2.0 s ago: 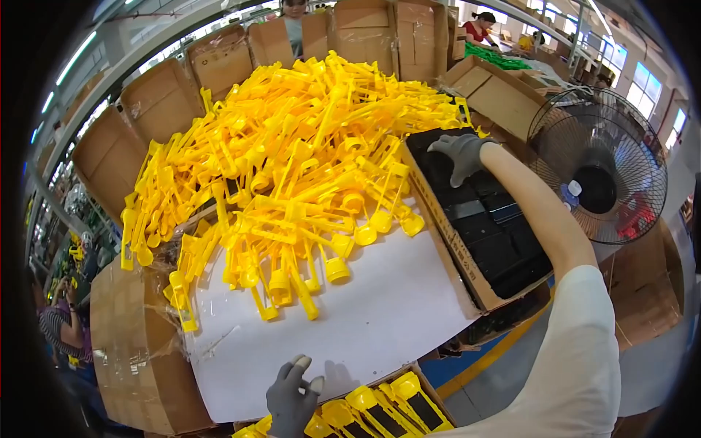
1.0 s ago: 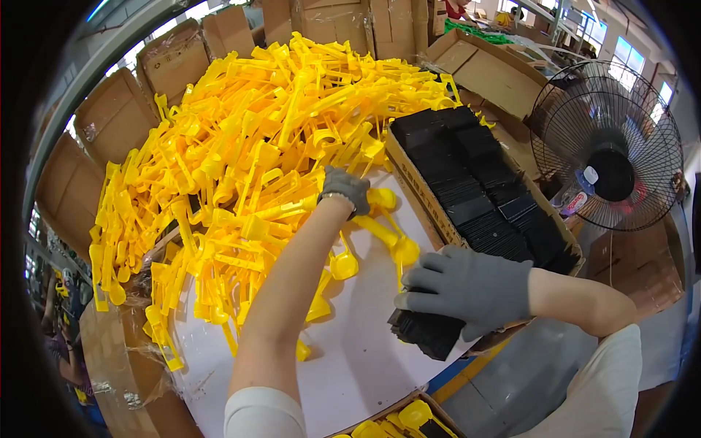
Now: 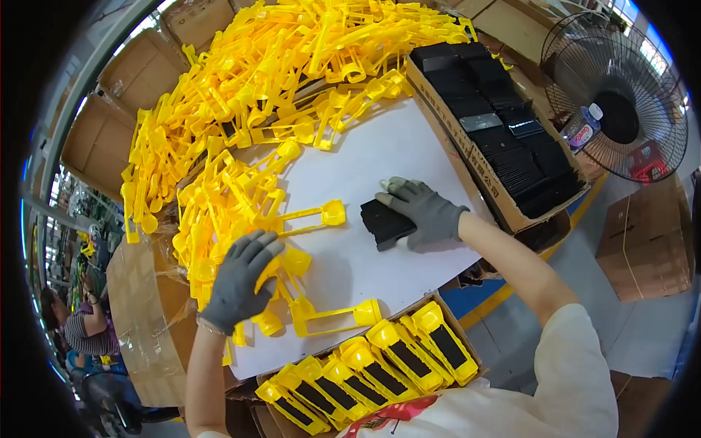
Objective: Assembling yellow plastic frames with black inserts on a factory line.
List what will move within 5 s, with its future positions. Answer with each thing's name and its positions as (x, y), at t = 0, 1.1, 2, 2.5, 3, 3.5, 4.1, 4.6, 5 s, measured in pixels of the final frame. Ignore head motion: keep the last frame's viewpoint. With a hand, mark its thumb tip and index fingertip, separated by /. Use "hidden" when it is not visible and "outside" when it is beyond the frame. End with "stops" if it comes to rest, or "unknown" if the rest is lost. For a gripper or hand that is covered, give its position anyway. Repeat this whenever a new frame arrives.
yellow plastic frame: (337, 318) (333, 314) (361, 343) (380, 345) (418, 364) (428, 366) (432, 372) stops
black rectangular insert: hidden (407, 259) (385, 355) (394, 355) (423, 365) (433, 376) stops
yellow plastic frame: hidden (290, 253) (290, 253) (290, 253) (290, 253) (290, 253) (292, 247) (311, 301) (377, 334)
black rectangular insert: hidden hidden hidden hidden hidden hidden (417, 264) (419, 264) (406, 328)
left hand: (270, 280)/(282, 245) (381, 307)/(355, 304) (336, 371)/(336, 350) (363, 367)/(367, 350) (403, 367)/(405, 354) (418, 350)/(406, 312) (310, 267)/(298, 237) (291, 329)/(288, 309) (355, 356)/(359, 337)
right hand: (403, 243)/(381, 195) (427, 252)/(418, 237) (407, 349)/(405, 337) (410, 346)/(413, 334) (446, 359)/(455, 345) (452, 324)/(454, 306) (429, 261)/(422, 238) (418, 275)/(415, 263) (416, 331)/(418, 312)

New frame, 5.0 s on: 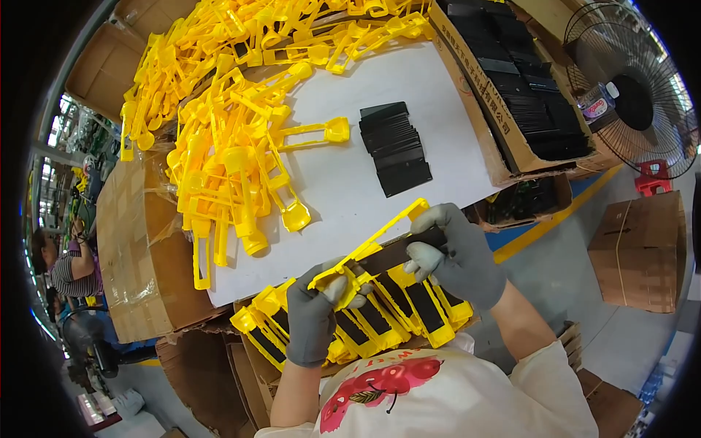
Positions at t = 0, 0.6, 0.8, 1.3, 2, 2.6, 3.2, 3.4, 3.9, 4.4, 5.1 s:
yellow plastic frame: (367, 252) (375, 254) (358, 246) (382, 259) (381, 255) (380, 270) (430, 288) (442, 285) (433, 281) stops
black rectangular insert: (399, 251) (386, 260) (398, 258) (398, 275) (397, 260) (390, 273) (437, 298) (442, 293) (437, 287) stops
yellow plastic frame: (286, 199) (286, 199) (286, 199) (286, 199) (286, 199) (286, 199) (286, 199) (286, 199) (286, 199) (265, 203) (367, 263)
black rectangular insert: hidden hidden hidden hidden hidden hidden hidden hidden (400, 185) (397, 182) (387, 267)
left hand: (340, 278)/(347, 258) (347, 279)/(356, 264) (335, 271)/(340, 251) (357, 280)/(367, 256) (354, 282)/(359, 260) (359, 286)/(361, 271) (414, 283)/(407, 243) (427, 274)/(421, 228) (279, 221)/(269, 213) (250, 223)/(240, 221) (337, 284)/(344, 268)
right hand: (412, 248)/(414, 230) (396, 254)/(404, 238) (411, 257)/(414, 244) (417, 262)/(414, 255) (418, 253)/(415, 248) (420, 257)/(441, 216) (448, 322)/(462, 295) (456, 325)/(464, 299) (408, 197)/(401, 180) (406, 200)/(400, 182) (400, 264)/(401, 246)

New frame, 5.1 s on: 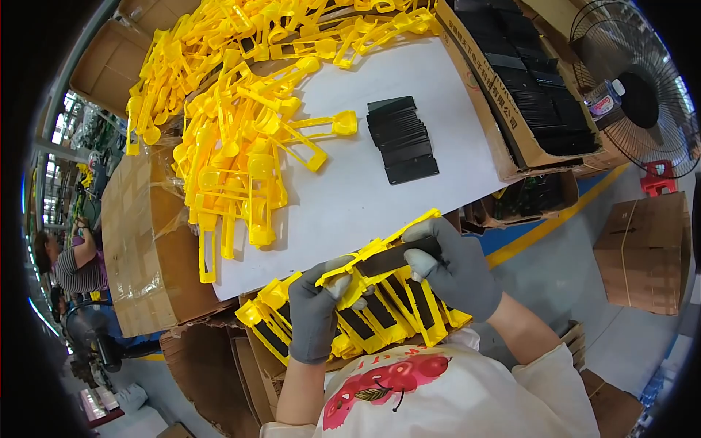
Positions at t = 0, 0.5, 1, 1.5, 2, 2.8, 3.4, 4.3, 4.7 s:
yellow plastic frame: (375, 254) (375, 264) (371, 304) (363, 306) (356, 304) stops
black rectangular insert: (394, 257) (386, 264) (377, 307) (364, 319) (359, 311) stops
yellow plastic frame: (261, 199) (261, 199) (261, 199) (261, 199) (260, 201) (280, 272) (364, 260) (337, 330) (293, 318)
black rectangular insert: hidden hidden hidden hidden (403, 173) (421, 190) (378, 263) (346, 331) (297, 323)
left hand: (344, 275)/(351, 259) (356, 286)/(358, 265) (347, 311)/(349, 292) (351, 301)/(339, 259) (278, 174)/(240, 155) (245, 293)/(247, 276) (336, 288)/(340, 268) (304, 332)/(307, 319) (283, 279)/(270, 251)
right hand: (408, 256)/(409, 237) (407, 260)/(426, 218) (407, 302)/(415, 277) (414, 315)/(404, 284) (414, 201)/(411, 184) (410, 190)/(412, 183) (389, 261)/(396, 246) (385, 344)/(388, 307) (430, 201)/(431, 182)

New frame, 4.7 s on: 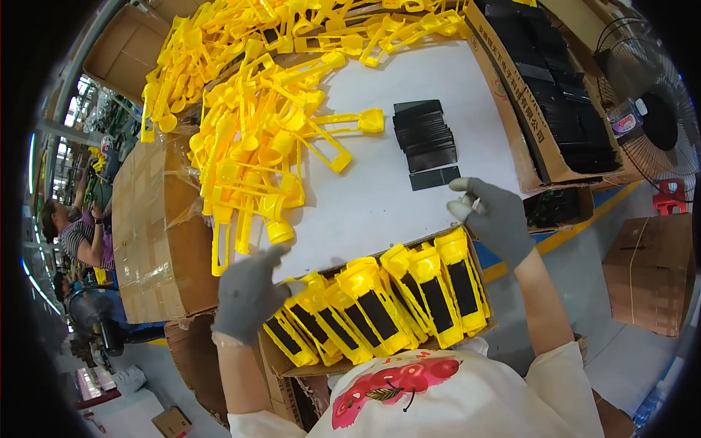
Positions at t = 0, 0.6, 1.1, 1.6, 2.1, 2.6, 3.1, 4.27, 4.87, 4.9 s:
yellow plastic frame: hidden (302, 148) (346, 239) (386, 265) (381, 294) (282, 338) (307, 330) stops
black rectangular insert: (435, 177) (437, 172) (392, 249) (398, 273) (388, 298) (289, 342) (312, 337) stops
yellow plastic frame: (250, 198) (250, 198) (250, 198) (250, 198) (250, 198) (250, 198) (248, 203) (353, 252) (383, 268) (384, 269)
black rectangular insert: hidden hidden hidden hidden hidden hidden (425, 165) (414, 238) (399, 273) (400, 273)
left hand: (299, 279)/(287, 249) (287, 139)/(271, 119) (314, 258)/(321, 242) (360, 289)/(366, 271) (361, 305)/(362, 287) (272, 335)/(270, 322) (282, 218)/(252, 193) (327, 291)/(330, 267) (357, 298)/(361, 276) (358, 298)/(362, 276)
right hand: (454, 208)/(456, 189) (455, 180)/(456, 164) (424, 238)/(423, 228) (416, 268)/(423, 255) (415, 287)/(421, 268) (403, 291)/(402, 249) (447, 185)/(447, 170) (423, 223)/(427, 194) (413, 265)/(419, 249) (412, 266)/(418, 250)

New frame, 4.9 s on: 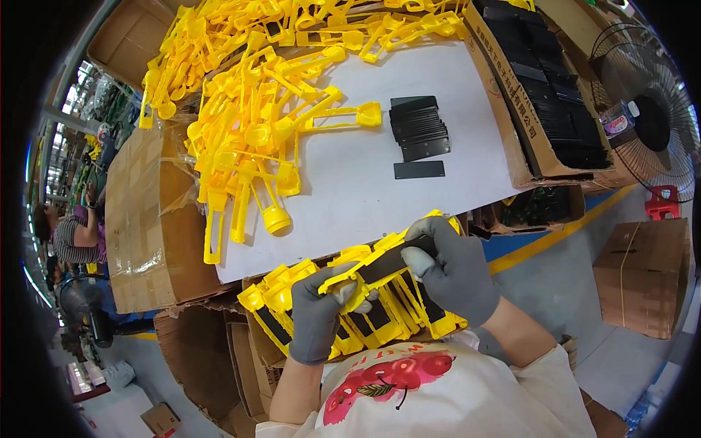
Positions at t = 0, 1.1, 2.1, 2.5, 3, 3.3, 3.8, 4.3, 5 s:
yellow plastic frame: (378, 255) (367, 269) (273, 312) (273, 312) (273, 312) hidden hidden hidden hidden
black rectangular insert: (394, 258) (377, 276) (277, 317) (277, 317) (277, 317) hidden hidden hidden hidden
yellow plastic frame: (268, 199) (268, 199) (268, 199) (258, 198) (271, 228) (328, 239) (362, 252) (375, 253) (373, 255)
black rectangular insert: (419, 170) (419, 170) (419, 170) (418, 170) (412, 172) (412, 171) (377, 256) (387, 261) (387, 269)
left hand: (352, 284)/(356, 262) (340, 285)/(342, 267) (247, 255)/(236, 224) (254, 233)/(253, 197) (247, 264)/(249, 239) (301, 273)/(306, 251) (337, 281)/(345, 256) (348, 284)/(355, 261) (345, 291)/(349, 267)
right hand: (407, 251)/(413, 235) (403, 260)/(411, 218) (440, 210)/(443, 188) (435, 177)/(440, 159) (406, 180)/(407, 164) (415, 166)/(422, 158) (397, 251)/(398, 234) (404, 250)/(405, 240) (407, 265)/(407, 252)

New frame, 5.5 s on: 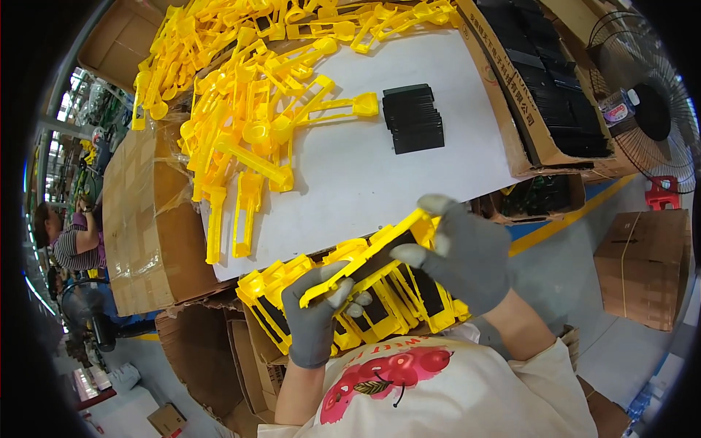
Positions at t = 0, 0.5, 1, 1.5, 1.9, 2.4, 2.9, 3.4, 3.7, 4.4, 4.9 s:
yellow plastic frame: (367, 260) (331, 283) (267, 324) (264, 313) (264, 313) (264, 313) hidden hidden hidden hidden hidden
black rectangular insert: (379, 258) (339, 285) (271, 334) (267, 318) (267, 318) (267, 318) hidden hidden hidden hidden hidden
yellow plastic frame: (215, 226) (215, 226) (215, 226) (214, 228) (228, 237) (210, 199) (340, 250) (343, 257) (342, 277) (254, 321) (283, 326)
black rectangular insert: hidden hidden hidden hidden (419, 147) (440, 153) (358, 253) (362, 254) (353, 278) (271, 326) (298, 333)
left hand: (345, 285)/(347, 265) (309, 300)/(310, 281) (251, 315)/(241, 295) (207, 214)/(216, 200) (215, 222)/(222, 208) (203, 235)/(199, 223) (315, 275)/(323, 254) (331, 276)/(334, 257) (328, 290)/(328, 270) (247, 316)/(237, 294) (280, 316)/(272, 271)
right hand: (406, 252)/(424, 208) (370, 275)/(377, 256) (387, 255)/(385, 225) (448, 168)/(448, 154) (432, 150)/(431, 134) (437, 160)/(444, 148) (366, 249)/(378, 236) (369, 253)/(389, 223) (376, 264)/(382, 238) (373, 268)/(371, 227) (446, 229)/(449, 201)

